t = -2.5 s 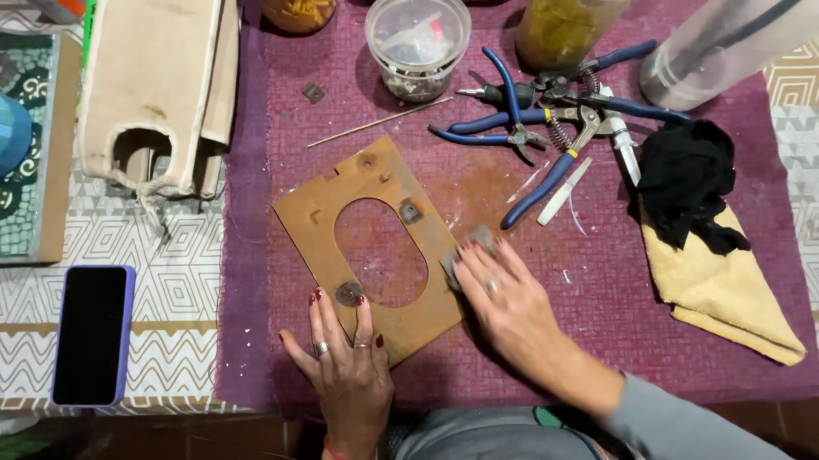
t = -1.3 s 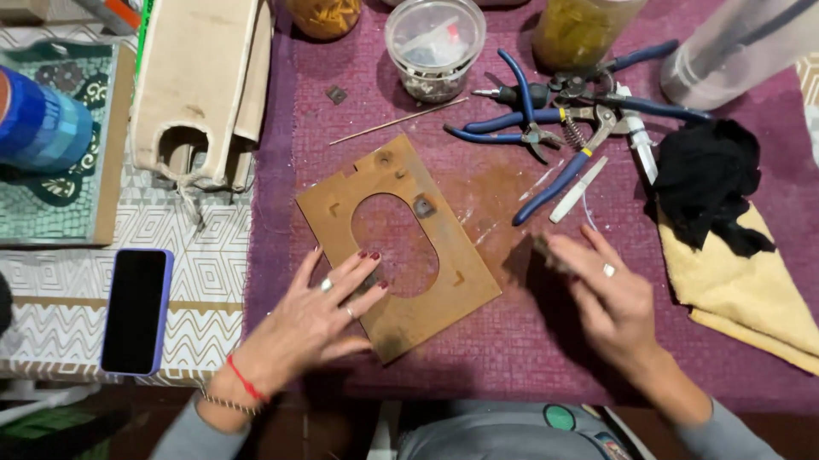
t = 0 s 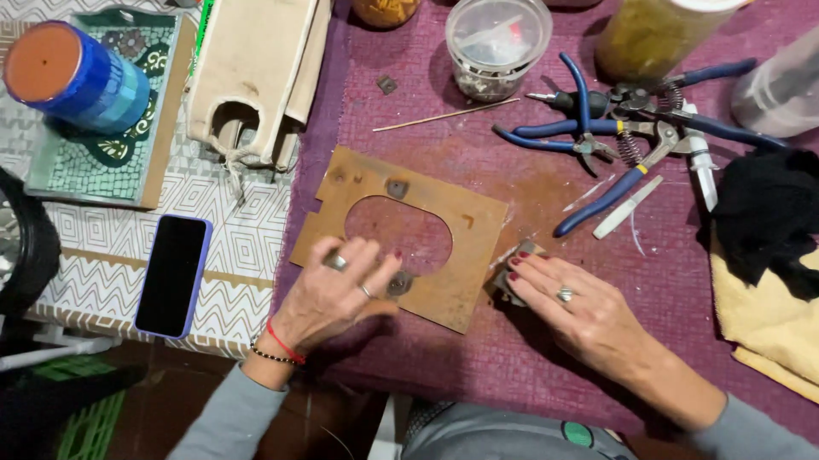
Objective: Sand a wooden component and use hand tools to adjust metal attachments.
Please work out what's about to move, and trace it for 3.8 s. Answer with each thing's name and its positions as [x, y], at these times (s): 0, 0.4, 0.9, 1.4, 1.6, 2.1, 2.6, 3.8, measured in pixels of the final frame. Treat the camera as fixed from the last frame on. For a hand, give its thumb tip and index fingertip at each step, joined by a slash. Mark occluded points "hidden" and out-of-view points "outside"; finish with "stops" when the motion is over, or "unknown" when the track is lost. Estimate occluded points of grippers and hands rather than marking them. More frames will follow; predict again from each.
folded gray sandpaper: [518, 270] [464, 291] [476, 268] [456, 321] [473, 280] [474, 277] [456, 313] [451, 264]
left hand: [402, 303]/[391, 254] [391, 252]/[333, 202] [387, 253]/[343, 213] [384, 252]/[340, 214] [384, 251]/[341, 214] stops
right hand: [536, 308]/[513, 276] [476, 328]/[453, 310] [493, 306]/[470, 280] [484, 365]/[456, 344] [490, 311]/[462, 299] [497, 309]/[467, 295] [485, 342]/[456, 329] [473, 303]/[451, 275]

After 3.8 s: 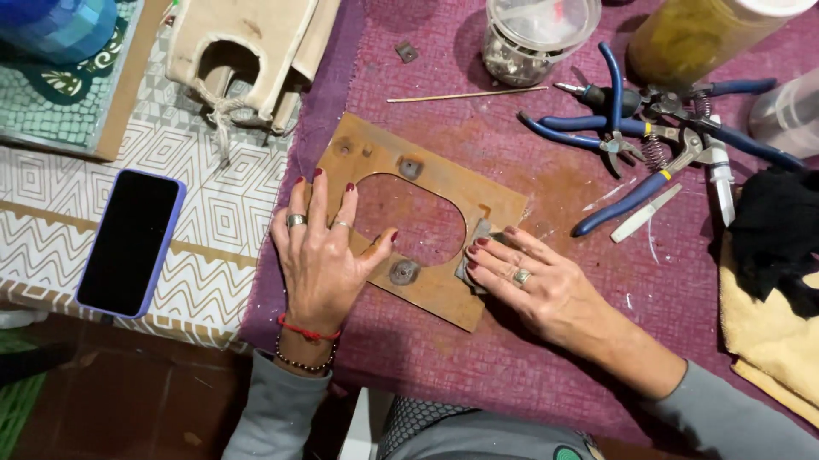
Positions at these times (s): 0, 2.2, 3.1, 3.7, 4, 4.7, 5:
folded gray sandpaper: [476, 256] [447, 260] [460, 262] [478, 264] [484, 265] [473, 308] [488, 292]
right hand: [496, 299]/[475, 268] [466, 294]/[442, 271] [482, 306]/[453, 279] [483, 307]/[464, 289] [480, 304]/[462, 289] [502, 339]/[477, 319] [503, 342]/[482, 316]

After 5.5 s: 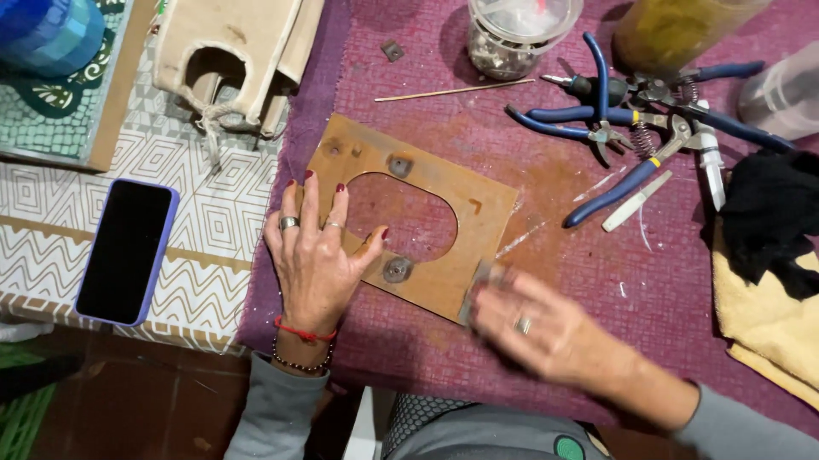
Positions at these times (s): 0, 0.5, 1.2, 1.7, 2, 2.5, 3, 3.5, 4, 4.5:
folded gray sandpaper: [480, 293] [505, 238] [448, 291] [429, 270] [433, 269] [408, 299] [440, 276] [417, 284] [448, 316] [484, 257]
right hand: [499, 326]/[476, 309] [520, 276]/[504, 241] [470, 324]/[444, 299] [448, 318]/[420, 296] [445, 313]/[418, 288] [434, 345]/[405, 317] [452, 327]/[430, 292] [441, 333]/[416, 303] [472, 351]/[445, 331] [497, 301]/[472, 283]

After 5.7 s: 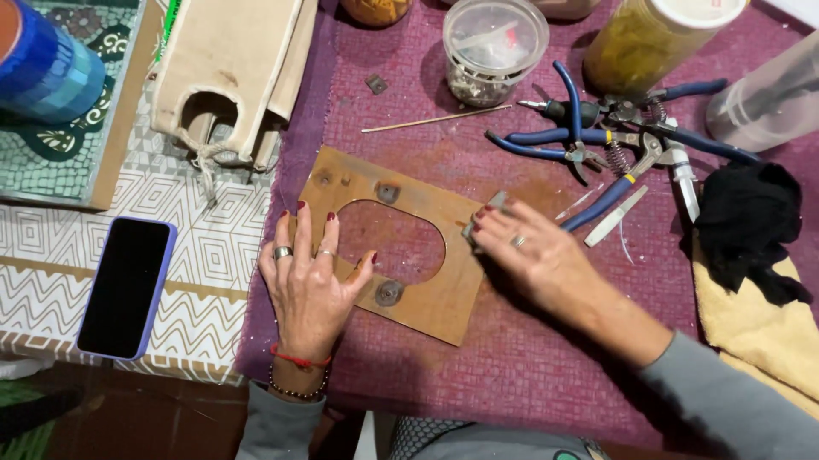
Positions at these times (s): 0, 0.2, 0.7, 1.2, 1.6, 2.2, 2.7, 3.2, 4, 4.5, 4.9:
rusty brown plate with oval cutout: [389, 243] [388, 242] [384, 240] [384, 240] [383, 240] [382, 239] [385, 242] [390, 237] [392, 242] [402, 238] [370, 210]
folded gray sandpaper: [485, 220] [440, 322] [449, 290] [405, 297] [406, 311] [393, 328] [469, 242] [455, 302] [487, 317] [550, 268] [559, 271]
left hand: [370, 257]/[332, 220] [368, 256]/[330, 220] [367, 254]/[328, 218] [367, 251]/[328, 215] [366, 250]/[327, 215] [365, 251]/[327, 214] [370, 250]/[331, 216] [375, 247]/[336, 217] [351, 243]/[311, 198] [330, 215]/[320, 184] [276, 253]/[241, 208]
right hand: [491, 261]/[472, 241] [462, 353]/[437, 336] [473, 322]/[444, 307] [431, 338]/[403, 323] [436, 337]/[410, 327] [417, 361]/[394, 341] [476, 281]/[457, 263] [473, 337]/[452, 325] [526, 345]/[499, 314] [580, 291]/[574, 263] [583, 294]/[580, 266]

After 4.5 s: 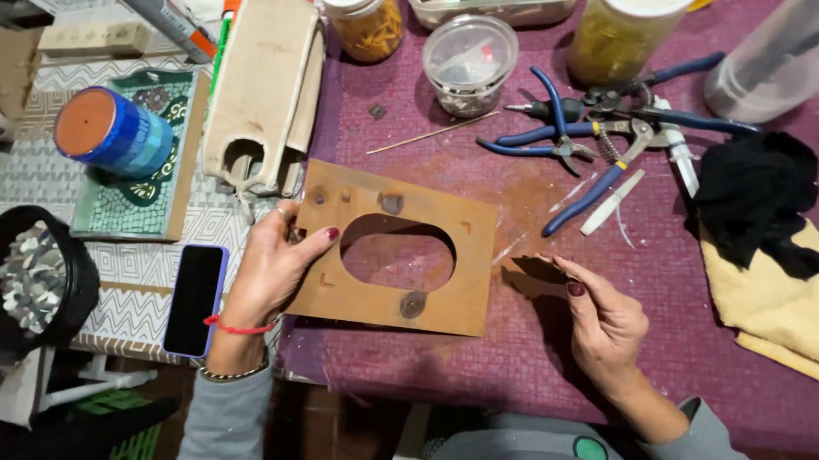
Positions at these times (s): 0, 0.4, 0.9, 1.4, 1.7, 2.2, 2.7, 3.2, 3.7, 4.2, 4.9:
rusty brown plate with oval cutout: [397, 252] [340, 230] [330, 226] [404, 254] [408, 263] [420, 264] [410, 266] [418, 267] stops
folded gray sandpaper: [539, 268] [545, 271] [540, 275] [556, 248] [496, 249] [505, 234] [494, 241] [491, 266] [483, 279] [455, 308] [449, 313]
left hand: [328, 237]/[321, 212] [260, 272]/[232, 239] [252, 280]/[216, 260] [342, 305]/[326, 302] [352, 326]/[342, 316] [386, 285]/[374, 260] [429, 379]/[384, 325] [422, 384]/[405, 357] stops
right hand: [569, 289]/[562, 262] [570, 291]/[564, 264] [572, 287]/[564, 259] [588, 269]/[589, 249] [508, 278]/[498, 252] [515, 269]/[492, 253] [498, 273]/[489, 251] [494, 303]/[483, 277] [495, 306]/[482, 289] [465, 330]/[453, 313] [452, 340]/[445, 320]

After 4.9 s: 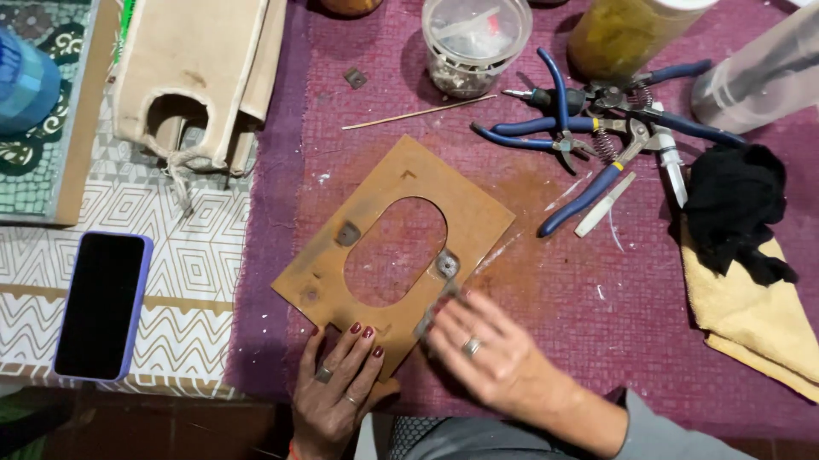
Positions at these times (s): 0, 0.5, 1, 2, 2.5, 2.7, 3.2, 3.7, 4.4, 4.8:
folded gray sandpaper: [439, 310] [427, 330] [494, 255] [462, 288] [417, 342] [459, 292] [418, 342] [495, 244] [477, 268] [456, 294]
right hand: [442, 340]/[436, 318] [431, 368]/[415, 350] [490, 284]/[477, 268] [475, 307]/[463, 302] [426, 384]/[411, 365] [468, 307]/[457, 303] [428, 384]/[413, 365] [493, 269]/[483, 259] [479, 284]/[470, 277] [462, 323]/[455, 306]

